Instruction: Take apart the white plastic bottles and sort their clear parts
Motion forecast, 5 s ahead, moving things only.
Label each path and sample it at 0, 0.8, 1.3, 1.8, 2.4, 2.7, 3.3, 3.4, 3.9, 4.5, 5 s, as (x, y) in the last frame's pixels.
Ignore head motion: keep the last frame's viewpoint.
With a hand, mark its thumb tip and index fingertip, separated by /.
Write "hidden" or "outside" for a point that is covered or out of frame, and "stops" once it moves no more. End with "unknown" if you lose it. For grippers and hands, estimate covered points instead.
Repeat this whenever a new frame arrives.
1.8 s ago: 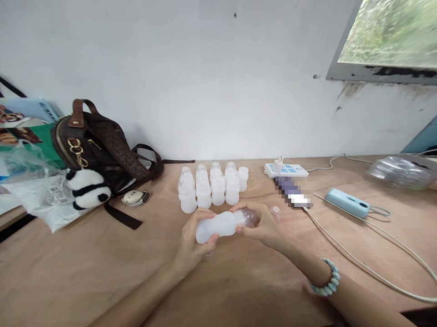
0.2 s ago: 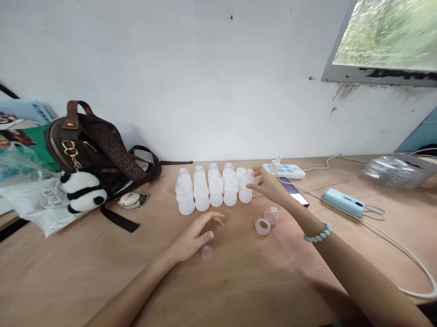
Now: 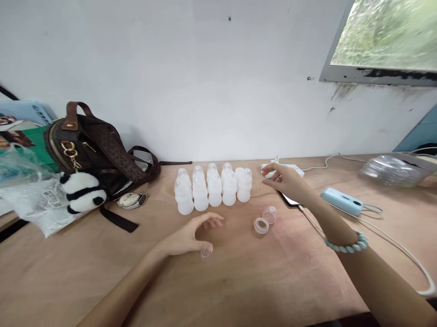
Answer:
white plastic baby bottle: (239, 176) (239, 176) (239, 176) (239, 176) (239, 176) (239, 176) (239, 176) (238, 174) (256, 175) (215, 214) (209, 212)
clear screw ring: (261, 225) (228, 229) (224, 235) (225, 238) (229, 240) (228, 239) (227, 233) (227, 234) (227, 234) (227, 234) (241, 207)
clear bottle nipple: (206, 250) (226, 231) (224, 235) (225, 237) (228, 238) (228, 237) (227, 231) (227, 231) (227, 231) (227, 231) (249, 207)
left hand: (216, 250)/(223, 224) (229, 250)/(227, 222) (232, 248)/(228, 233) (234, 252)/(227, 239) (236, 253)/(229, 237) (234, 252)/(233, 235) (231, 244)/(233, 223) (231, 244)/(233, 224) (234, 246)/(233, 224) (216, 223)/(210, 209) (209, 213)/(207, 211)
right hand: (262, 183)/(261, 176) (228, 239)/(229, 228) (227, 233)/(226, 239) (227, 231)/(228, 242) (230, 228)/(231, 237) (229, 225)/(229, 230) (254, 174)/(243, 171) (253, 176)/(242, 170) (260, 175)/(262, 176) (229, 225)/(232, 207) (240, 213)/(241, 202)

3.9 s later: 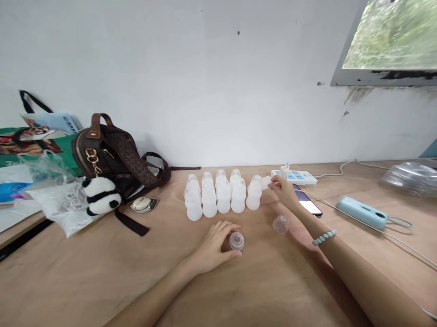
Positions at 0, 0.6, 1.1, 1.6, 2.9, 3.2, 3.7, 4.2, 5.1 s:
white plastic baby bottle: (266, 183) (226, 222) (220, 219) (224, 230) (226, 223) (228, 230) (226, 225) (227, 229) (230, 232)
clear screw ring: (236, 242) (237, 242) (251, 215) (243, 228) (246, 220) (246, 225) (244, 221) (246, 226) (249, 228)
clear bottle nipple: (236, 239) (237, 239) (259, 214) (250, 228) (253, 219) (254, 222) (251, 219) (253, 225) hidden
left hand: (243, 255)/(243, 232) (225, 230)/(220, 216) (218, 220)/(216, 217) (219, 219)/(224, 230) (223, 227)/(221, 218) (226, 234)/(225, 224) (223, 229)/(222, 222) (224, 229)/(224, 226) (228, 239)/(226, 226)
right hand: (269, 181)/(272, 183) (239, 233)/(242, 214) (249, 220)/(251, 209) (244, 233)/(239, 223) (242, 229)/(246, 219) (242, 225)/(245, 220) (247, 227)/(243, 213) (243, 233)/(242, 221) (244, 222)/(246, 231)

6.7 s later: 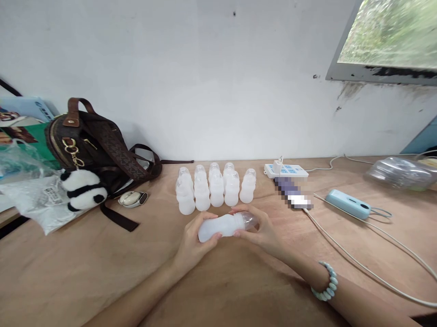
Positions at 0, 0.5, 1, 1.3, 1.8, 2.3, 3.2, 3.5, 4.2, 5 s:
white plastic baby bottle: (223, 225) (223, 227) (230, 220) (230, 227) (253, 197) (251, 191) (247, 187) stops
clear screw ring: (240, 221) (241, 222) (243, 212) (230, 223) hidden hidden hidden hidden hidden hidden
clear bottle nipple: (248, 219) (249, 222) (250, 209) hidden hidden hidden hidden hidden hidden hidden
clear dome cap: (249, 220) (250, 222) (250, 209) (230, 216) (257, 185) (254, 178) (250, 175) stops
left hand: (218, 231)/(217, 221) (219, 233)/(218, 222) (224, 231)/(224, 221) (233, 243)/(236, 230) (234, 250)/(236, 223) (235, 251)/(238, 224) (235, 250)/(237, 226) (234, 252)/(238, 227) (233, 252)/(237, 230) (233, 253)/(238, 231)
right hand: (234, 232)/(232, 212) (234, 233)/(233, 219) (237, 224)/(245, 203) (227, 240)/(230, 224) (250, 205)/(255, 200) (252, 201)/(253, 201) (250, 201)/(246, 198) (251, 203)/(247, 197) (252, 207)/(252, 210) (252, 207)/(253, 210)

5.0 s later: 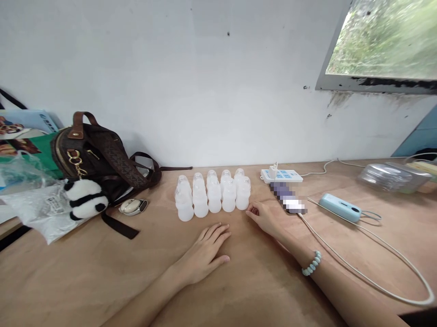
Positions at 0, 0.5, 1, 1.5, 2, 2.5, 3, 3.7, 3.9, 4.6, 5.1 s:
white plastic baby bottle: (184, 203) (184, 203) (184, 203) (184, 202) (177, 211) (222, 242) (221, 244) (215, 265) (212, 253) (221, 237) (221, 244)
clear dome cap: hidden hidden (183, 192) (183, 191) (169, 206) (242, 234) (241, 235) (246, 234) (251, 217) (259, 215) (259, 215)
clear screw ring: hidden hidden hidden hidden hidden (232, 237) (232, 238) (234, 253) (228, 236) (231, 228) (233, 237)
clear bottle nipple: hidden hidden hidden hidden hidden hidden hidden (242, 248) (236, 229) (237, 224) (241, 233)
left hand: (230, 258)/(235, 236) (230, 258)/(234, 237) (225, 249)/(231, 243) (190, 206)/(168, 194) (193, 216)/(186, 209) (215, 253)/(222, 241) (215, 257)/(222, 245) (216, 283)/(228, 274) (216, 267)/(226, 257) (226, 249)/(226, 233) (227, 260)/(228, 246)
right hand: (248, 212)/(249, 215) (248, 213)/(249, 216) (244, 222)/(250, 226) (245, 223)/(250, 226) (243, 224)/(250, 227) (229, 240)/(232, 230) (227, 239)/(234, 236) (243, 222)/(248, 234) (247, 211)/(251, 217) (233, 233)/(232, 219) (227, 239)/(236, 238)

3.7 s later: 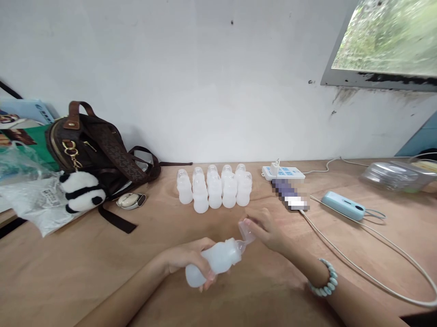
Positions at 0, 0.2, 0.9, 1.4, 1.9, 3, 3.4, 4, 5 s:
white plastic baby bottle: (214, 262) (211, 249) (220, 233) (221, 240) (222, 239) (214, 236) (173, 198) (184, 202) (184, 201)
clear dome cap: (247, 230) (253, 213) (262, 211) stops
clear screw ring: (234, 250) (228, 232) (231, 225) (233, 233) (234, 231) (229, 231) (234, 221) (232, 222) (221, 238)
clear bottle nipple: (242, 244) (236, 225) (237, 220) (241, 229) hidden (237, 226) (242, 220) (240, 221) (228, 237)
left hand: (215, 280)/(227, 271) (215, 263)/(225, 254) (226, 246)/(225, 229) (226, 256)/(228, 242) (225, 253)/(227, 237) (220, 255)/(218, 238) (181, 199)/(177, 193) (180, 200)/(171, 193) (229, 239)/(232, 242)
right hand: (244, 217)/(249, 230) (247, 207)/(252, 213) (233, 229)/(232, 215) (227, 235)/(236, 235) (232, 227)/(232, 222) (231, 238)/(226, 225) (235, 227)/(231, 213) (233, 230)/(231, 216) (227, 246)/(223, 241)

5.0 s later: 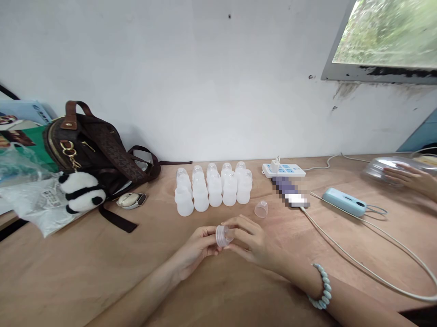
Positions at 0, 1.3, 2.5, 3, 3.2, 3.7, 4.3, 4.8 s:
white plastic baby bottle: (183, 179) (183, 179) (179, 177) (212, 213) (216, 219) (223, 230) (201, 216) (226, 229)
clear screw ring: (221, 236) (246, 232) stops
clear bottle nipple: (229, 235) (214, 238) (210, 241) (210, 241) (210, 241) (210, 241) (210, 241) hidden
clear dome cap: (182, 173) (182, 173) (176, 170) (233, 211) (242, 219) (250, 219) (265, 209) (266, 206)
left hand: (230, 237)/(232, 239) (204, 235)/(216, 233) (183, 170)/(178, 168) (228, 214)/(231, 195) (223, 216)/(233, 207) (224, 252)/(225, 238) (209, 226)/(206, 208) (215, 223)/(226, 214)
right hand: (227, 244)/(223, 240) (245, 237)/(245, 230) (244, 209)/(246, 208) (236, 226)/(234, 206) (234, 224)/(238, 214) (237, 227)/(241, 223) (265, 207)/(263, 200) (232, 224)/(234, 226)

